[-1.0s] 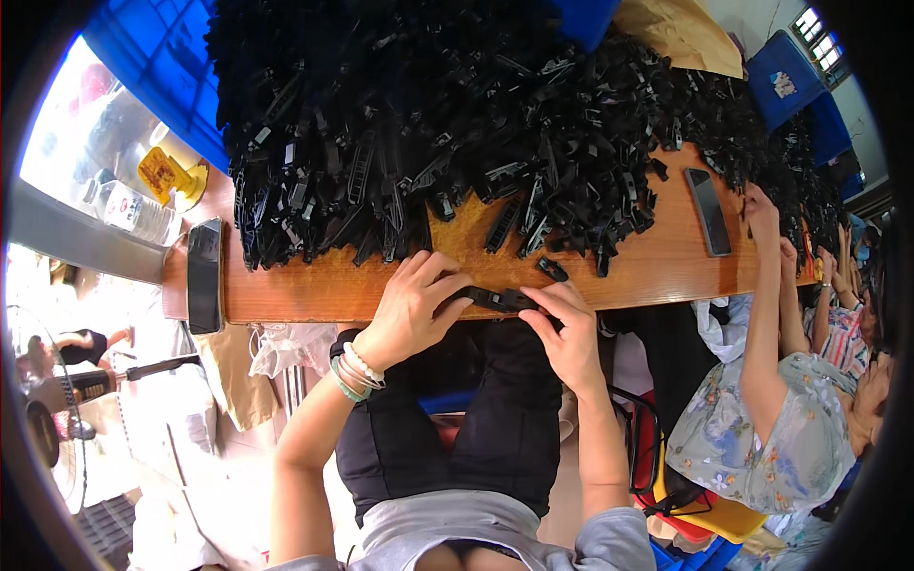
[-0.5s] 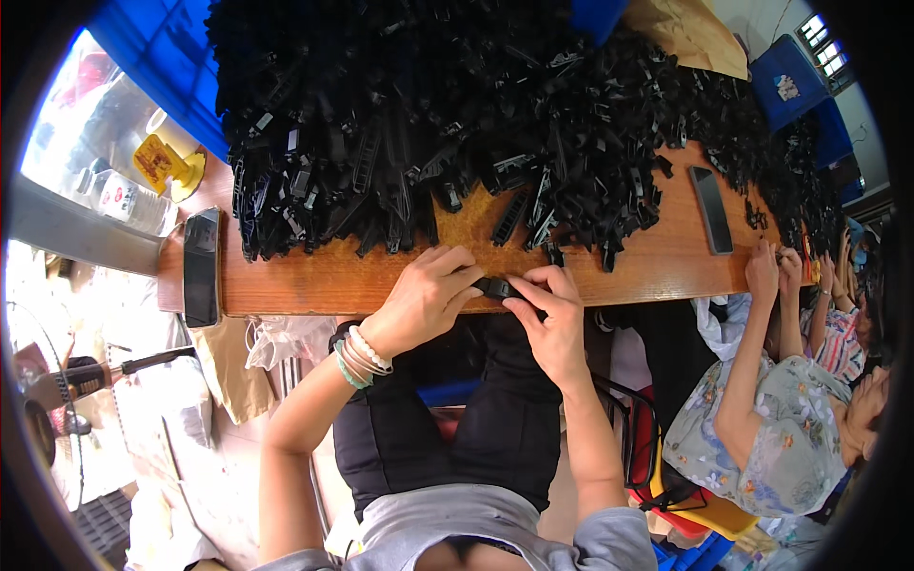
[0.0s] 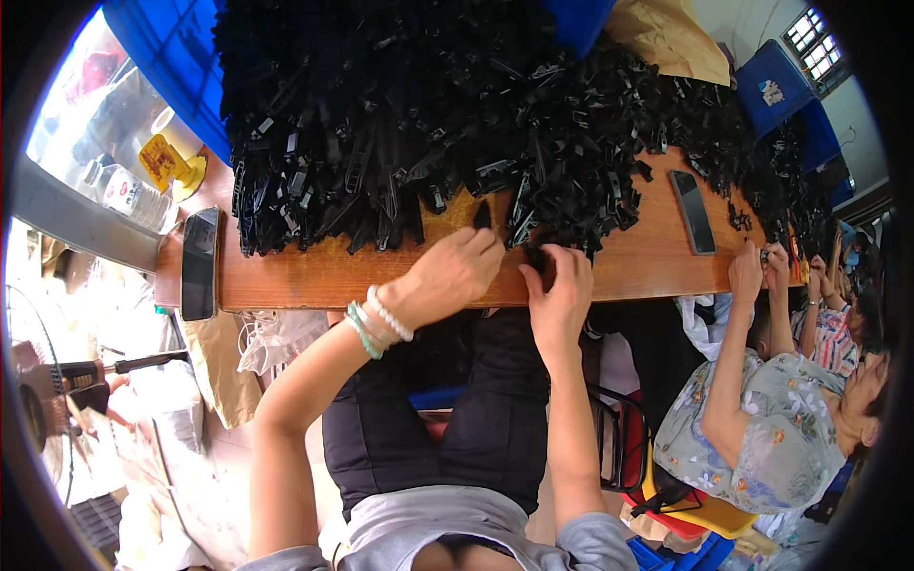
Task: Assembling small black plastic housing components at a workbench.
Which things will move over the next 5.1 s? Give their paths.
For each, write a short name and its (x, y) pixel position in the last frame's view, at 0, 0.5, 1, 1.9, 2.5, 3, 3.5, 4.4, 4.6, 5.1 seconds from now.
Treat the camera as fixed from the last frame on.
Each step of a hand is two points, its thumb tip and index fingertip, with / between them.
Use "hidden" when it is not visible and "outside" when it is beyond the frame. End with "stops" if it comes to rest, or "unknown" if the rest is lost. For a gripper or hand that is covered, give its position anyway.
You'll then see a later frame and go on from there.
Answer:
long black plastic housing: (516, 217) (474, 264) (466, 260) hidden hidden hidden hidden hidden hidden hidden
small black plastic cap: (537, 260) (548, 264) (506, 274) hidden hidden hidden hidden hidden hidden hidden
long black plastic housing: hidden hidden hidden (467, 250) (487, 271) (494, 271) hidden hidden hidden hidden
small black plastic cap: hidden hidden hidden (545, 251) (526, 278) (510, 279) hidden hidden hidden hidden
long black plastic housing: hidden hidden hidden (497, 200) (497, 200) (497, 200) (509, 192) (479, 267) (471, 267) (473, 272)
small black plastic cap: hidden hidden hidden hidden hidden hidden hidden (529, 256) (510, 268) (493, 273)
left hand: (473, 274)/(491, 253) (485, 262)/(485, 240) (468, 278)/(469, 261) (459, 280)/(459, 259) (472, 271)/(473, 248) (463, 276)/(486, 250) (488, 228)/(504, 196) (458, 268)/(461, 248) (457, 270)/(461, 251) (469, 282)/(471, 256)
right hand: (534, 264)/(550, 247) (549, 271)/(544, 250) (506, 285)/(509, 263) (539, 261)/(543, 253) (529, 289)/(538, 272) (502, 289)/(511, 268) (541, 252)/(544, 239) (525, 260)/(531, 240) (511, 279)/(514, 259) (501, 284)/(498, 264)

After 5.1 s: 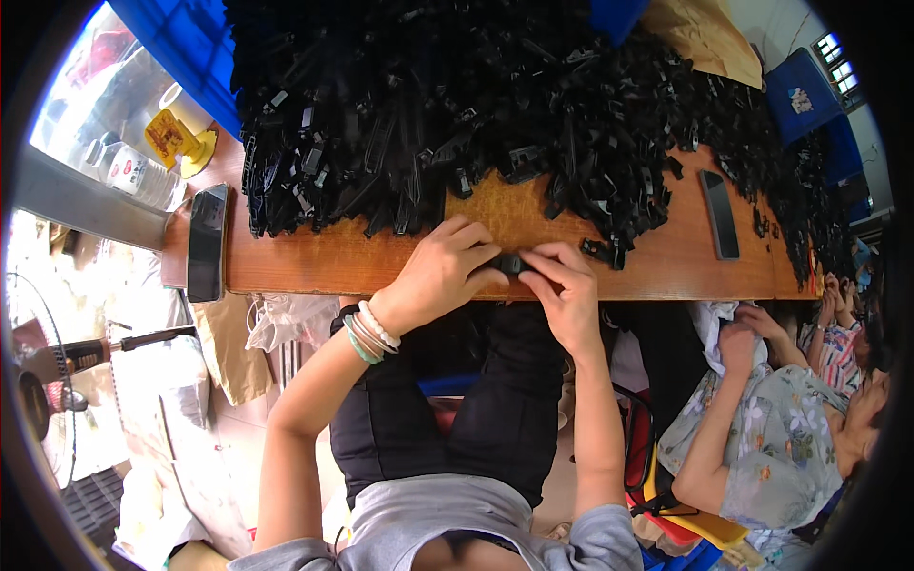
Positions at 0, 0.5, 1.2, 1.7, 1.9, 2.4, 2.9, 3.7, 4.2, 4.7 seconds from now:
long black plastic housing: hidden hidden (498, 241) (513, 260) (513, 261) hidden hidden hidden hidden hidden
small black plastic cap: hidden hidden (552, 252) (544, 266) (531, 264) hidden hidden hidden hidden hidden
long black plastic housing: hidden hidden hidden hidden hidden (507, 160) (510, 234) (507, 254) (512, 260) hidden
small black plastic cap: hidden hidden hidden hidden hidden (591, 250) (609, 253) (539, 257) (530, 263) hidden
left hand: (492, 275)/(495, 248) (515, 193)/(535, 160) (503, 288)/(500, 276) (493, 261)/(501, 239) (498, 268)/(508, 246) (508, 191)/(514, 171) (496, 252)/(502, 225) (487, 255)/(491, 237) (497, 266)/(503, 247) (518, 232)/(522, 206)
right hand: (524, 279)/(523, 258) (565, 217)/(561, 200) (549, 259)/(556, 242) (542, 277)/(547, 255) (527, 277)/(528, 253) (592, 270)/(598, 261) (606, 266)/(613, 242) (542, 269)/(544, 247) (526, 274)/(529, 250) (530, 311)/(519, 305)

